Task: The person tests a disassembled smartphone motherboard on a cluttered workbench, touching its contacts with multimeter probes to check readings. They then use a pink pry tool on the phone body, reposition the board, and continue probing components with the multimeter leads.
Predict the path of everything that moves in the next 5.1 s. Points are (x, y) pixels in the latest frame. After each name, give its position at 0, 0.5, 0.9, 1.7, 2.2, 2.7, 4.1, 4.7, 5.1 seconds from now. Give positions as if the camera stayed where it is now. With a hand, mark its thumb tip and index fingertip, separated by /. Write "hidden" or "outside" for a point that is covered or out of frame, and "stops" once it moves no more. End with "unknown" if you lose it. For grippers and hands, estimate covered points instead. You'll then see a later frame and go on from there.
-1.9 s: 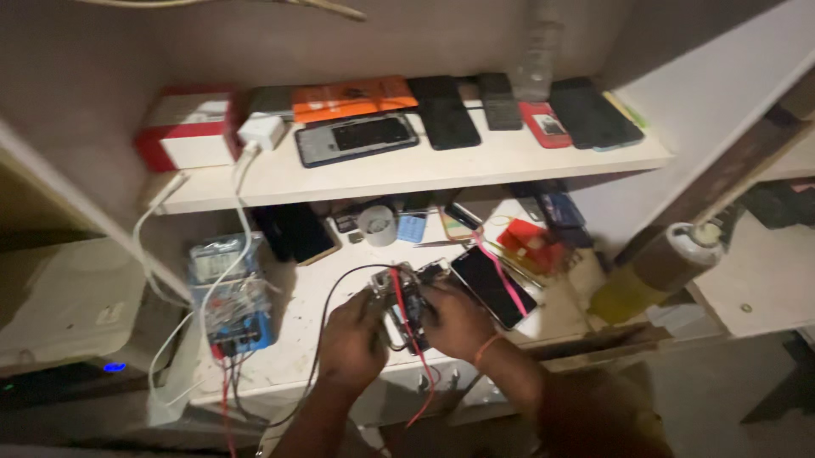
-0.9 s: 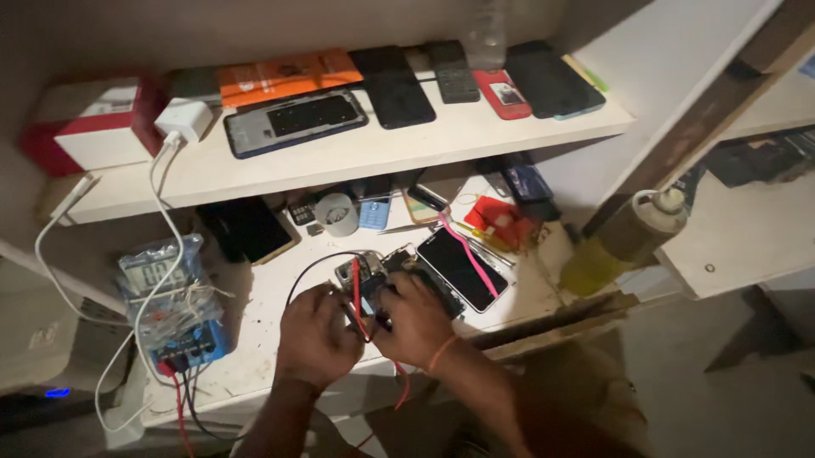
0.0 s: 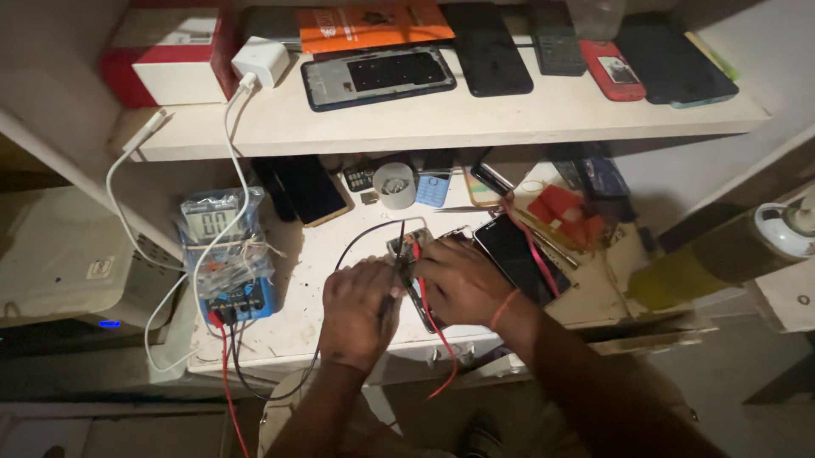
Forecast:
opened smartphone body with exposed motherboard: (418, 270) (418, 279) (427, 284) stops
red multimeter probe: (419, 265) (417, 270) (457, 249) (448, 271) (446, 274) (444, 274) (447, 275) stops
black multimeter probe: (399, 258) (403, 275) (388, 280) (403, 277) (396, 280) (392, 282) (402, 282) stops
left hand: (399, 293)/(391, 267) (401, 295)/(398, 265) (398, 292)/(385, 267) (404, 293)/(395, 249) (402, 292)/(392, 263) (403, 296)/(399, 254) (401, 303)/(401, 264) stops
right hand: (428, 287)/(416, 275) (427, 291)/(414, 284) (458, 257)/(456, 247) (439, 273)/(440, 267) (440, 276)/(440, 269) (439, 277)/(440, 273) (440, 276)/(443, 273) (439, 277)/(441, 273) (444, 272)/(444, 266)

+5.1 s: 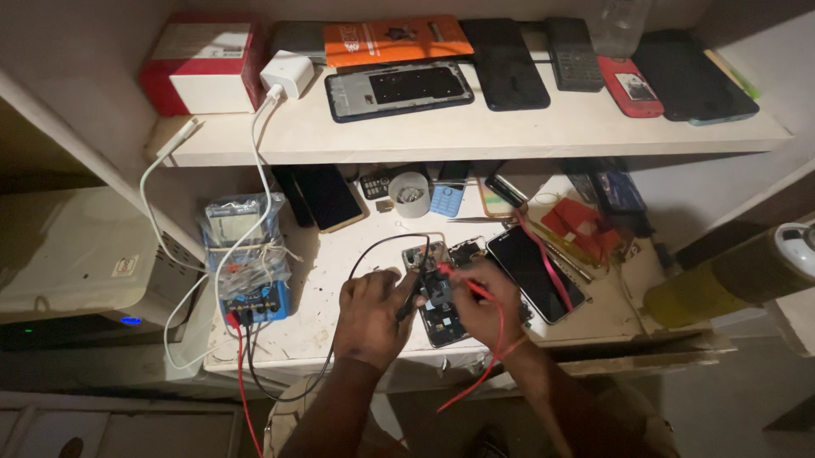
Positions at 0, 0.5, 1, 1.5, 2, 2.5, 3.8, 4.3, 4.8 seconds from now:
black multimeter probe: (411, 294) (409, 292) (406, 291) (401, 291) (402, 291) (401, 291) (401, 291) (400, 286) (397, 284)
left hand: (413, 313)/(413, 277) (414, 307)/(408, 267) (415, 302)/(402, 266) (413, 306)/(398, 268) (414, 301)/(399, 263) (410, 308)/(400, 267) (420, 300)/(409, 266) (421, 296)/(408, 260) (419, 296)/(412, 257)

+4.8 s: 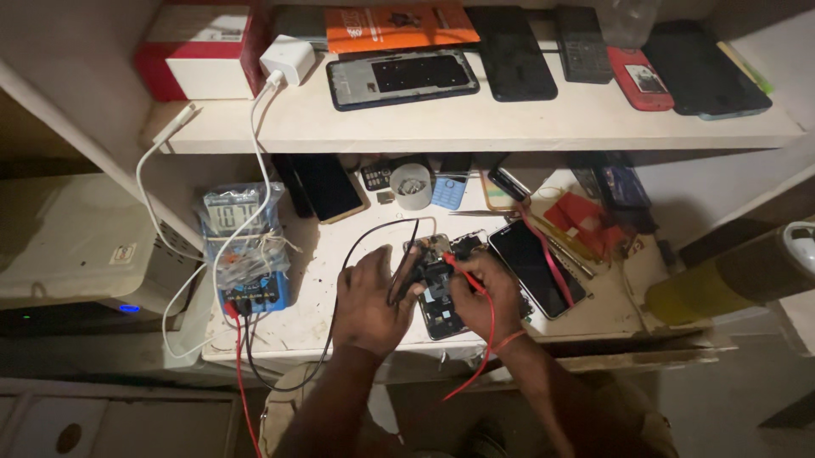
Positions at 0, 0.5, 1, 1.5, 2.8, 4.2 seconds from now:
red multimeter probe: (465, 272) (463, 273) (464, 270) (475, 257) (454, 270) (459, 272)
black multimeter probe: (397, 277) (397, 277) (398, 278) (399, 286) (399, 303) (406, 323)
left hand: (419, 290)/(413, 250) (419, 288)/(410, 253) (416, 289)/(408, 249) (405, 300)/(395, 256) (400, 304)/(384, 253) (410, 299)/(399, 298)
right hand: (457, 274)/(460, 270) (456, 275)/(459, 271) (459, 273)/(461, 266) (467, 264)/(467, 249) (447, 278)/(446, 253) (450, 275)/(445, 258)

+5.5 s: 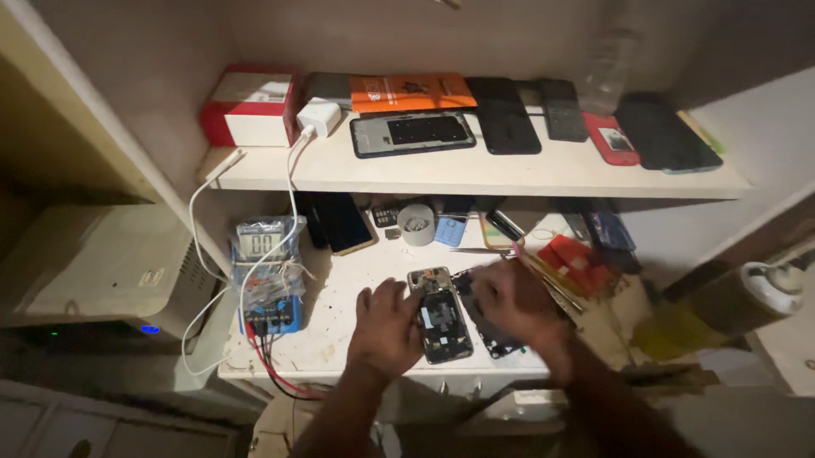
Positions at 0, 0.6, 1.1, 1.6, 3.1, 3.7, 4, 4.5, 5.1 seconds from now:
metal tweezers: (481, 249) (489, 250) (513, 353) (486, 361) (477, 358) (476, 358) (474, 357) (475, 354) (469, 345)
left hand: (415, 327)/(418, 288) (418, 323)/(399, 288) (429, 327)/(409, 283) (434, 326)/(408, 288) stops
right hand: (479, 284)/(475, 277) (502, 252)/(497, 241) (509, 350)/(504, 332) (484, 366)/(477, 353) (470, 363)/(467, 348) (470, 363)/(470, 349) (468, 361)/(467, 349) (472, 360)/(472, 346) (459, 340)/(456, 329)

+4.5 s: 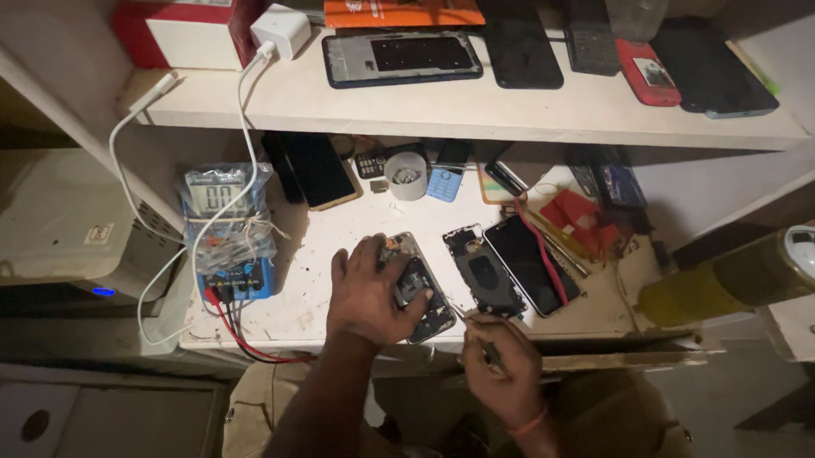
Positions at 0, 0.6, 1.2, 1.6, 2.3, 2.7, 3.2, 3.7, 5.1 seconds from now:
metal tweezers: (472, 328) (467, 319) (461, 295) (473, 258) (504, 343) (477, 323) (471, 322) (468, 323) (464, 305)
right hand: (470, 335)/(470, 320) (455, 313)/(452, 300) (447, 300)/(452, 296) (464, 283)/(462, 282) (495, 327)/(493, 346) (469, 333)/(468, 315) (466, 330)/(463, 313) (458, 326)/(454, 311) (455, 308)/(457, 291)

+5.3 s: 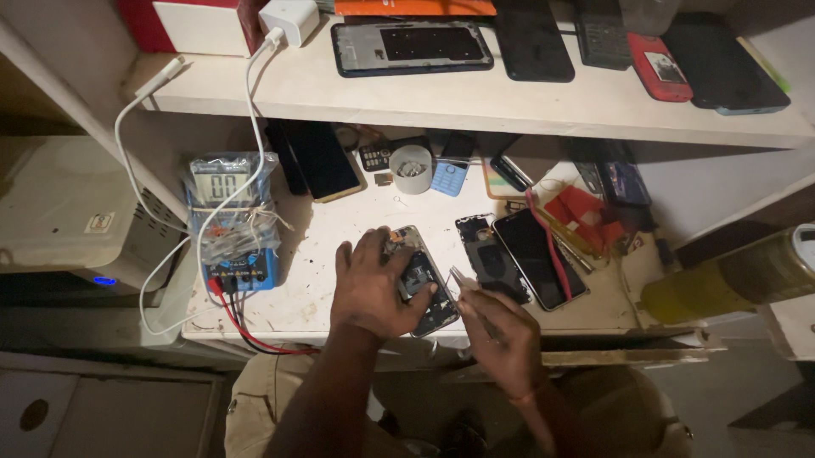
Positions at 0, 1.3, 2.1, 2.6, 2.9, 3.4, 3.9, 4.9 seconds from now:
right hand: (462, 307)/(462, 289) (481, 319)/(479, 301) (479, 315)/(477, 292) (475, 315)/(474, 300) stops

